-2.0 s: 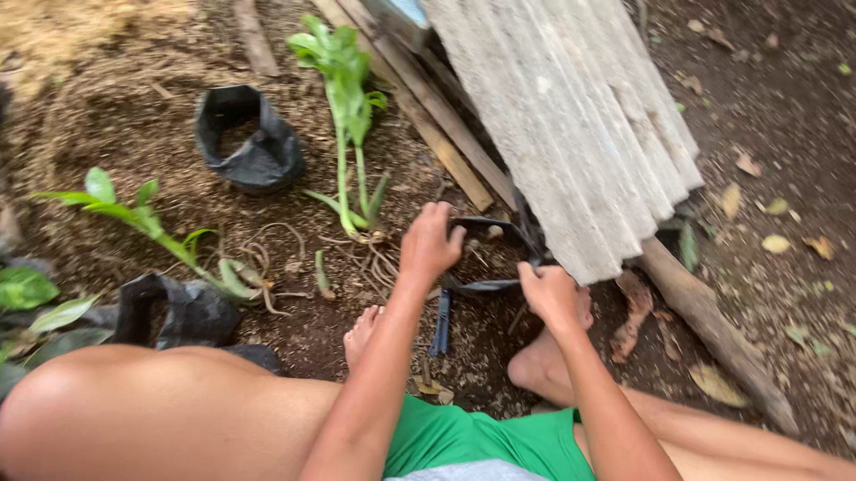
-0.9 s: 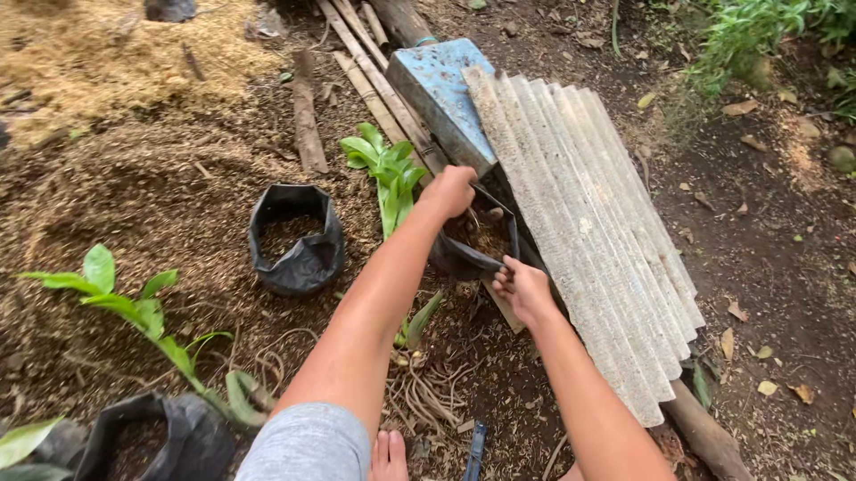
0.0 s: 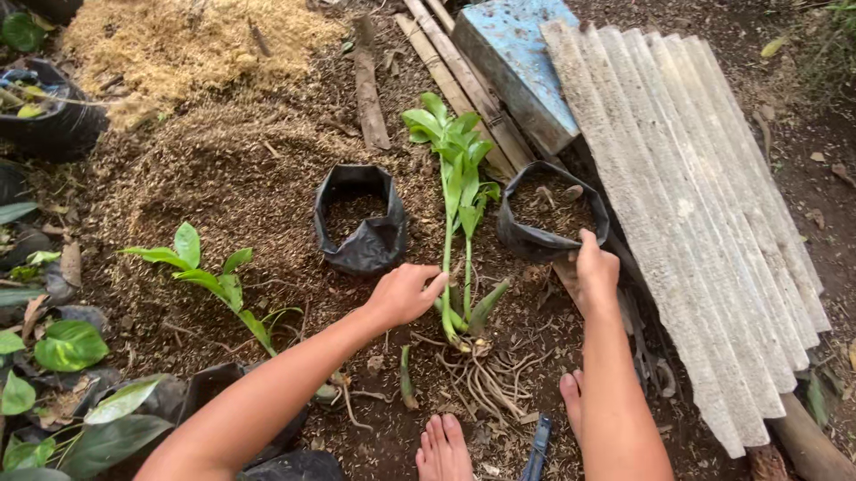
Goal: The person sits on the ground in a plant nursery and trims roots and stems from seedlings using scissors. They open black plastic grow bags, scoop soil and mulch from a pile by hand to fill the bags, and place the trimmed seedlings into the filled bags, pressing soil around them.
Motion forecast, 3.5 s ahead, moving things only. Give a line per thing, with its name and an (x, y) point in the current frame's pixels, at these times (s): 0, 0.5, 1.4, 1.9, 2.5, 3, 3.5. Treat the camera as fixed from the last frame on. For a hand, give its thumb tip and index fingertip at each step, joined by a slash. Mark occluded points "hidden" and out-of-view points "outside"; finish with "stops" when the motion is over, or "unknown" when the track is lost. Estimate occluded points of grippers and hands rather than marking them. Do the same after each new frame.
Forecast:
black plastic grow bag with soil: (551, 214) (549, 205) (406, 30) hidden hidden hidden hidden
left hand: (445, 275)/(442, 284) (468, 238)/(460, 256) (431, 287)/(438, 299) (446, 335)/(439, 327) (430, 323)/(430, 316) (393, 326)/(396, 319) (408, 357)/(394, 367)
right hand: (584, 230)/(572, 260) (594, 229)/(584, 236) (450, 31)/(441, 33) (444, 127)/(442, 126) (564, 329)/(556, 341) (528, 312)/(573, 323) (543, 333)/(558, 341)

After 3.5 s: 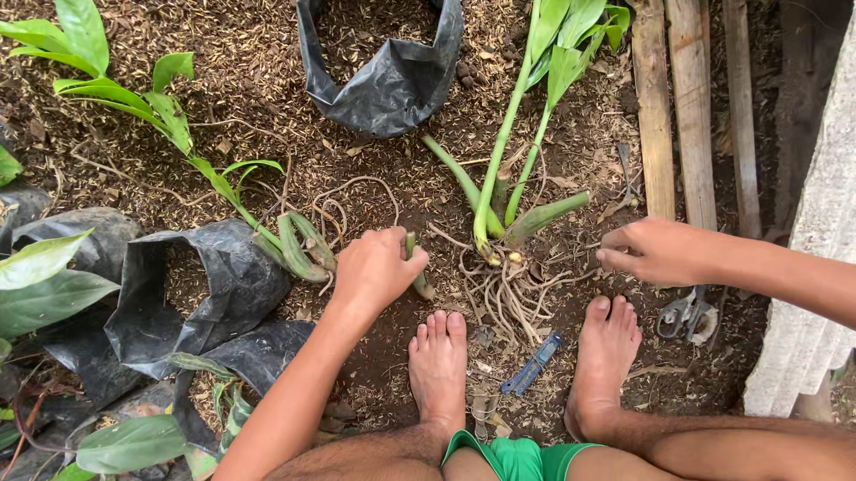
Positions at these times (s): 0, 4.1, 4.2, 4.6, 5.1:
thick green stem cutting: (416, 267) hidden hidden (477, 202) (520, 195)
metal scissors: (694, 302) hidden hidden (552, 265) (562, 221)
right hand: (594, 258)/(606, 267) (533, 340)/(553, 307) (543, 324)/(563, 280) (529, 278)/(525, 234) (529, 266)/(561, 202)

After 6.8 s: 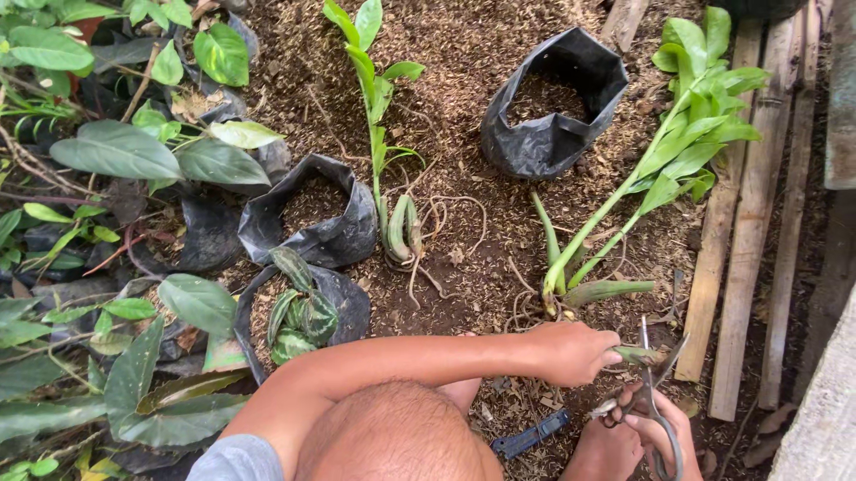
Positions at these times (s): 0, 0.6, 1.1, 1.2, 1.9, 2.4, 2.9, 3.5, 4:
thick green stem cutting: (631, 354) (622, 347) (625, 362) (626, 363) (628, 354) (653, 331) (617, 349) (621, 375) (625, 377)
metal scissors: (649, 391) (668, 389) (645, 399) (645, 402) (654, 397) (653, 407) (648, 395) (633, 403) (633, 402)
left hand: (616, 359)/(604, 356) (610, 355)/(599, 360) (618, 372)/(612, 362) (616, 374)/(609, 366) (612, 365)/(598, 366) (631, 333)/(639, 316) (632, 367)/(631, 351) (624, 389)/(627, 368) (633, 392)/(634, 370)
right hand: (627, 416)/(623, 397) (636, 398)/(644, 385) (624, 415)/(636, 397) (627, 416)/(637, 401) (642, 419)/(653, 404) (629, 425)/(640, 401) (631, 422)/(659, 391) (617, 423)/(643, 393) (621, 426)/(639, 402)

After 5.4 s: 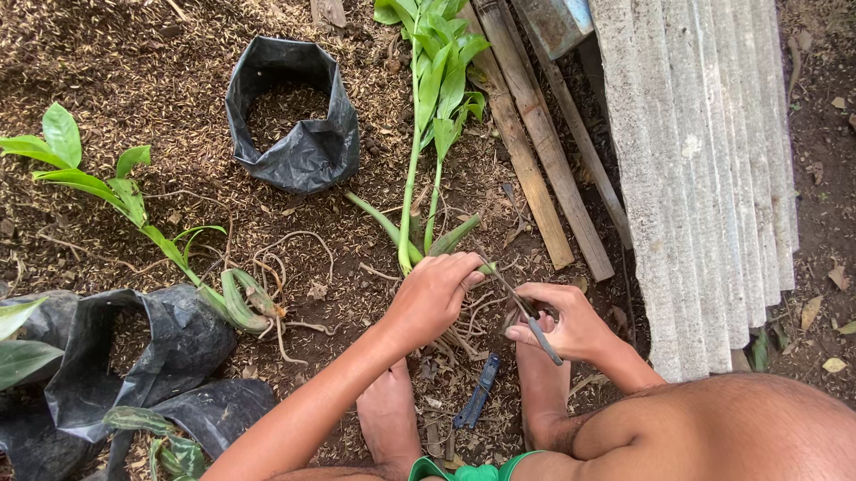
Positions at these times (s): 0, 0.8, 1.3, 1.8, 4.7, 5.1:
thick green stem cutting: (484, 269) (484, 275) (489, 278) (486, 279) hidden (494, 283)
metal scissors: (518, 302) (530, 296) (516, 299) (519, 302) hidden (535, 273)
left hand: (479, 276)/(479, 265) (480, 282)/(478, 274) (480, 285)/(478, 279) (477, 284)/(471, 285) unknown

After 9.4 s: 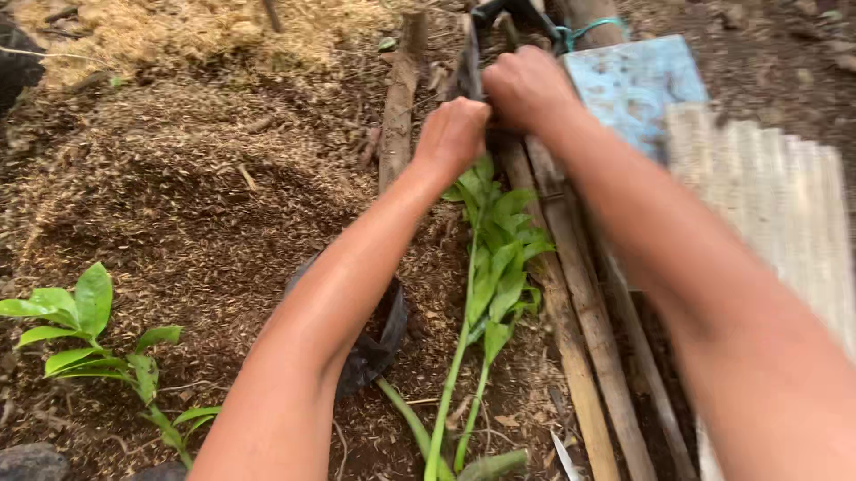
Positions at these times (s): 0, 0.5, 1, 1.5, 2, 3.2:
large leafy seedling with two stalks and roots: (475, 331) (475, 331) (475, 331) (475, 331) (464, 332) (569, 387)
left hand: (476, 114)/(482, 122) (425, 200)/(431, 180) outside/(317, 480) outside/(398, 456) (448, 422)/(426, 387) (409, 461)/(409, 445)

